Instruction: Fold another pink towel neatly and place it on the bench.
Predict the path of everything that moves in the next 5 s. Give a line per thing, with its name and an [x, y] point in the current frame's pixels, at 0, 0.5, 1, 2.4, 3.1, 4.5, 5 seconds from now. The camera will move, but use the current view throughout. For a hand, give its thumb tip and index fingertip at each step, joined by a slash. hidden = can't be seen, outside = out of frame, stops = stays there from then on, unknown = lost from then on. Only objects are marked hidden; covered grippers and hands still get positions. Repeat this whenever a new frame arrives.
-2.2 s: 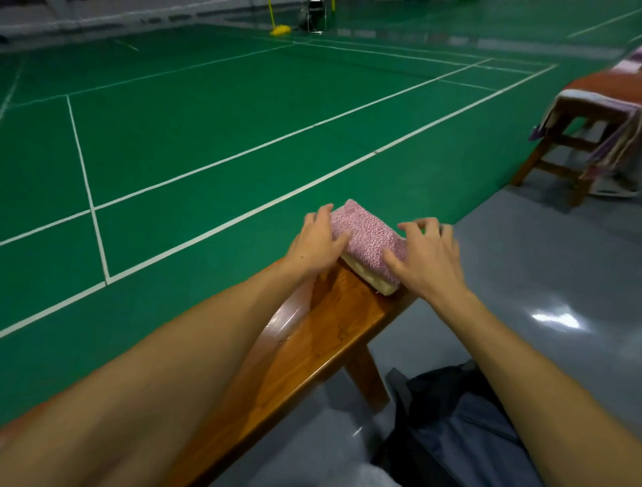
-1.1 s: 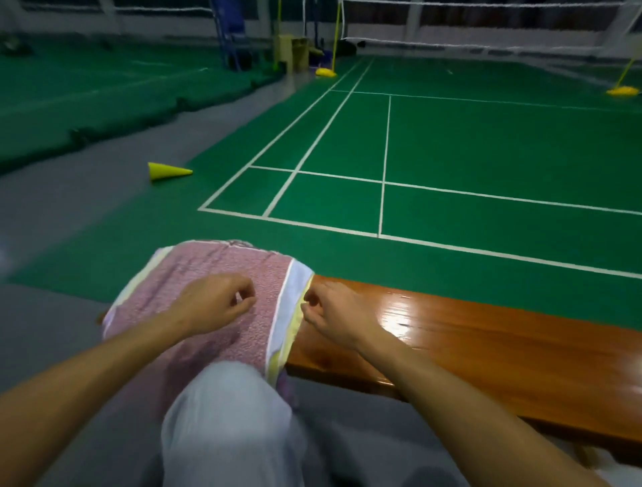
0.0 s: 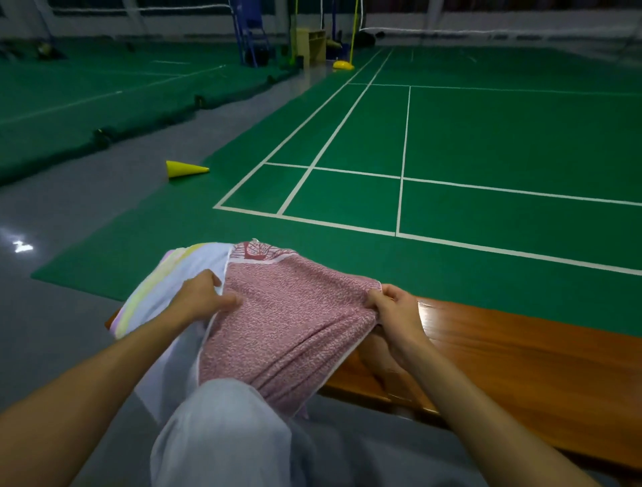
pink speckled towel: [286, 326] [451, 378] [499, 381] [613, 415] [510, 377] [479, 378] [476, 370]
left hand: [240, 301]/[218, 288] [385, 300]/[382, 297] [416, 354]/[414, 334] [434, 224]/[414, 237] [404, 233]/[394, 249] [496, 358]/[516, 329] [484, 353]/[486, 349]
right hand: [365, 308]/[365, 303] [544, 332]/[535, 329] [565, 386]/[575, 361] outside [606, 264]/[606, 285] [519, 364]/[527, 370] [523, 396]/[522, 389]

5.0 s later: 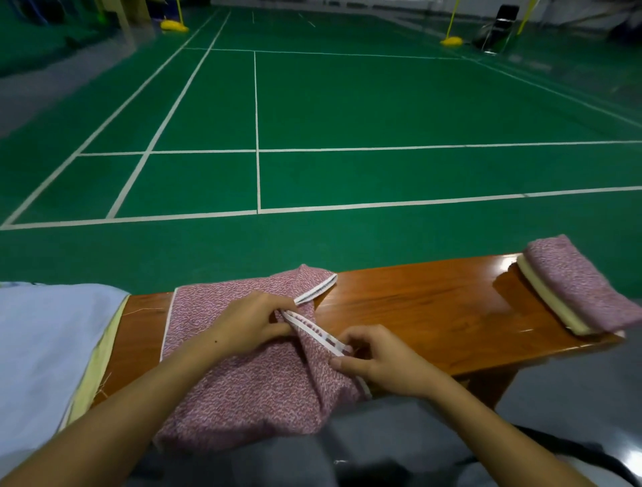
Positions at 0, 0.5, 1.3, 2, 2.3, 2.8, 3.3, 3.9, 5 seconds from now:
pink speckled towel: [263, 367] [260, 366] [250, 360] [281, 274] [284, 319] [286, 357] [281, 353] [279, 372] [274, 369]
left hand: [301, 328]/[301, 324] [294, 334]/[284, 328] [268, 305]/[250, 299] [216, 162]/[182, 129] [197, 188]/[194, 164] [225, 226]/[221, 218] [234, 284]/[233, 272] [224, 380]/[232, 364] [236, 375]/[255, 359]
right hand: [331, 362]/[330, 356] [326, 322]/[326, 317] [315, 297]/[316, 291] [313, 157]/[328, 156] [326, 189]/[341, 183] [290, 229]/[307, 216] [296, 266]/[297, 255] [336, 376]/[327, 354] [319, 371]/[327, 385]

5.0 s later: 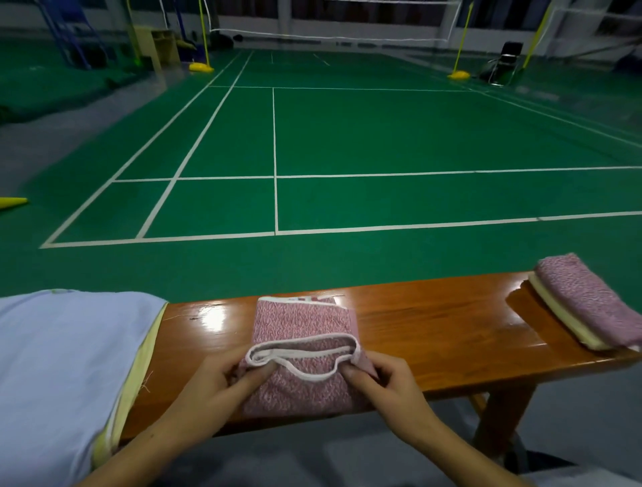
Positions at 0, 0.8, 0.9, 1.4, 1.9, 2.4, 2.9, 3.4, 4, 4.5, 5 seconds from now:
pink speckled towel: [304, 362] [306, 343] [306, 343] [306, 343] [298, 342] [299, 343] [292, 346] [284, 361] [292, 349] [366, 342] [505, 307]
left hand: [271, 367]/[287, 353] [272, 300]/[260, 275] [300, 325]/[302, 301] [294, 340]/[285, 307] [279, 380]/[287, 356] [271, 341]/[267, 330] [268, 325]/[269, 302] [277, 343]/[243, 350] [273, 325]/[263, 309] [332, 301]/[328, 292] [489, 273]/[485, 270]
right hand: [344, 366]/[350, 382] [367, 293]/[373, 293] [336, 305]/[334, 298] [323, 338]/[332, 303] [302, 393]/[304, 347] [324, 340]/[330, 335] [320, 319]/[332, 297] [303, 358]/[309, 326] [298, 354]/[302, 311] [382, 341]/[379, 333] [527, 312]/[527, 304]

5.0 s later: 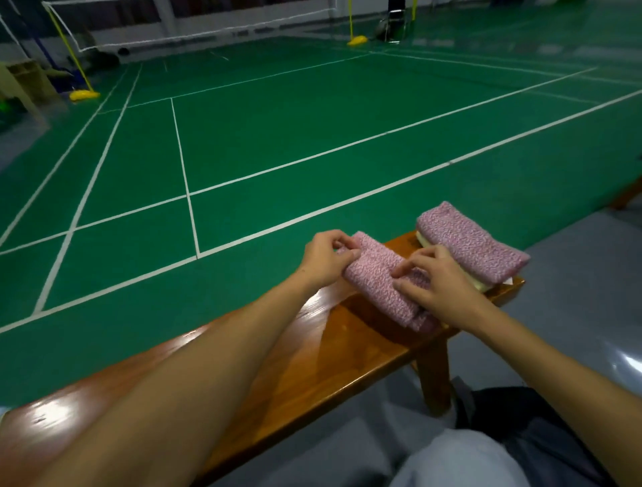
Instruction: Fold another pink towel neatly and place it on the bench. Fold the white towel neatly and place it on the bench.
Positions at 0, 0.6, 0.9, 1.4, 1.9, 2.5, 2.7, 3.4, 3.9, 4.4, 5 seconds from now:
pink speckled towel: [386, 281] [418, 261] stops
white towel: outside outside outside outside outside outside outside [146, 443] [135, 464] outside outside
left hand: [358, 253]/[355, 251] [384, 260]/[386, 253] [317, 275]/[315, 279] outside outside outside outside [109, 431]/[102, 404] [107, 439]/[116, 395] outside outside
right hand: [395, 286]/[395, 277] [424, 263]/[439, 266] [364, 275]/[373, 276] [63, 441]/[89, 428] outside outside outside [255, 342]/[269, 327] [254, 367]/[251, 356] [221, 339]/[213, 307] [195, 251]/[205, 231]

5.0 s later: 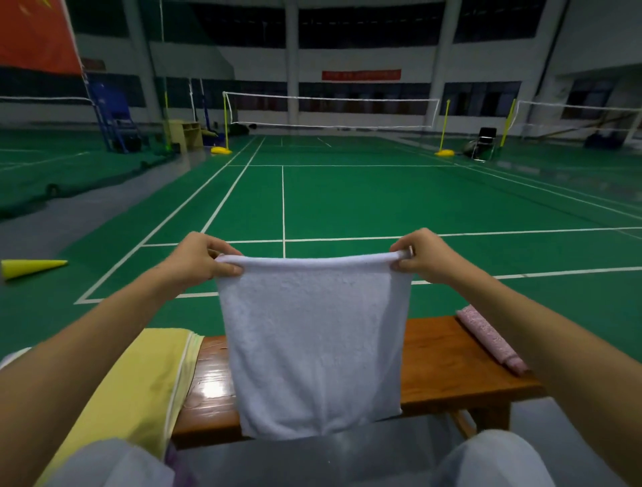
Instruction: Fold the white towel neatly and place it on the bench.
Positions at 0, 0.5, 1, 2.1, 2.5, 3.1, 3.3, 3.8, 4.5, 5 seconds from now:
white towel: [316, 341] [301, 298] [300, 325] [310, 357] [314, 366] [308, 353] [309, 359] [307, 360] [290, 350] [290, 347]
left hand: [240, 273]/[241, 262] [224, 230]/[213, 237] [205, 242]/[202, 255] [263, 311]/[264, 313] [304, 345]/[307, 344] [330, 367]/[341, 352] [328, 360]/[327, 353] [310, 352]/[315, 350] [311, 345]/[303, 336] [297, 330]/[285, 331]
right hand: [392, 266]/[394, 258] [392, 236]/[393, 241] [412, 233]/[411, 253] [364, 317]/[369, 325] [368, 342]/[381, 348] [332, 351]/[336, 321] [342, 371]/[343, 342] [355, 378]/[357, 381] [326, 333]/[327, 333] [329, 330]/[329, 326]

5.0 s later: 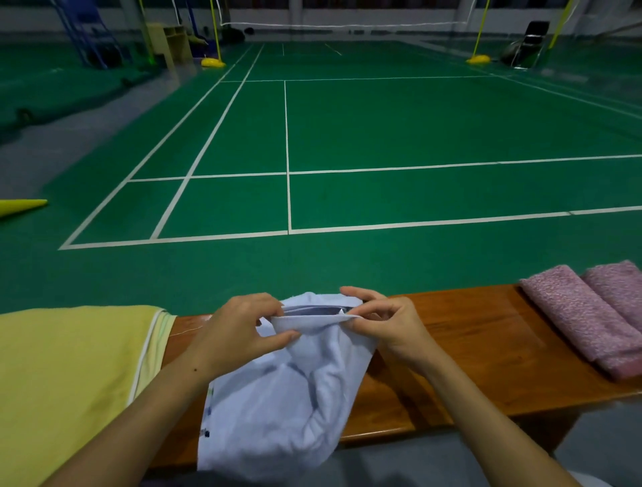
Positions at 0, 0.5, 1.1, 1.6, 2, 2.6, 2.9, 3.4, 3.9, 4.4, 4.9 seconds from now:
white towel: [283, 387] [293, 390] [335, 363] [355, 402] [328, 366] [326, 390] [324, 402] [326, 398] [336, 396] [334, 398] [340, 379]
left hand: [297, 330]/[280, 327] [304, 324]/[279, 324] [282, 259]/[250, 253] [230, 222]/[212, 156] [277, 267]/[272, 255] [277, 334]/[279, 324] [291, 433]/[297, 416] [294, 460]/[305, 437] [296, 394]/[304, 399] [319, 402]/[315, 371] [307, 328]/[309, 328]
right hand: [346, 326]/[346, 318] [361, 319]/[359, 313] [384, 253]/[380, 239] [450, 226]/[463, 163] [346, 260]/[349, 245] [369, 329]/[361, 320] [377, 428]/[359, 406] [372, 454]/[358, 408] [388, 403]/[397, 427] [351, 412]/[359, 358] [363, 348]/[370, 340]

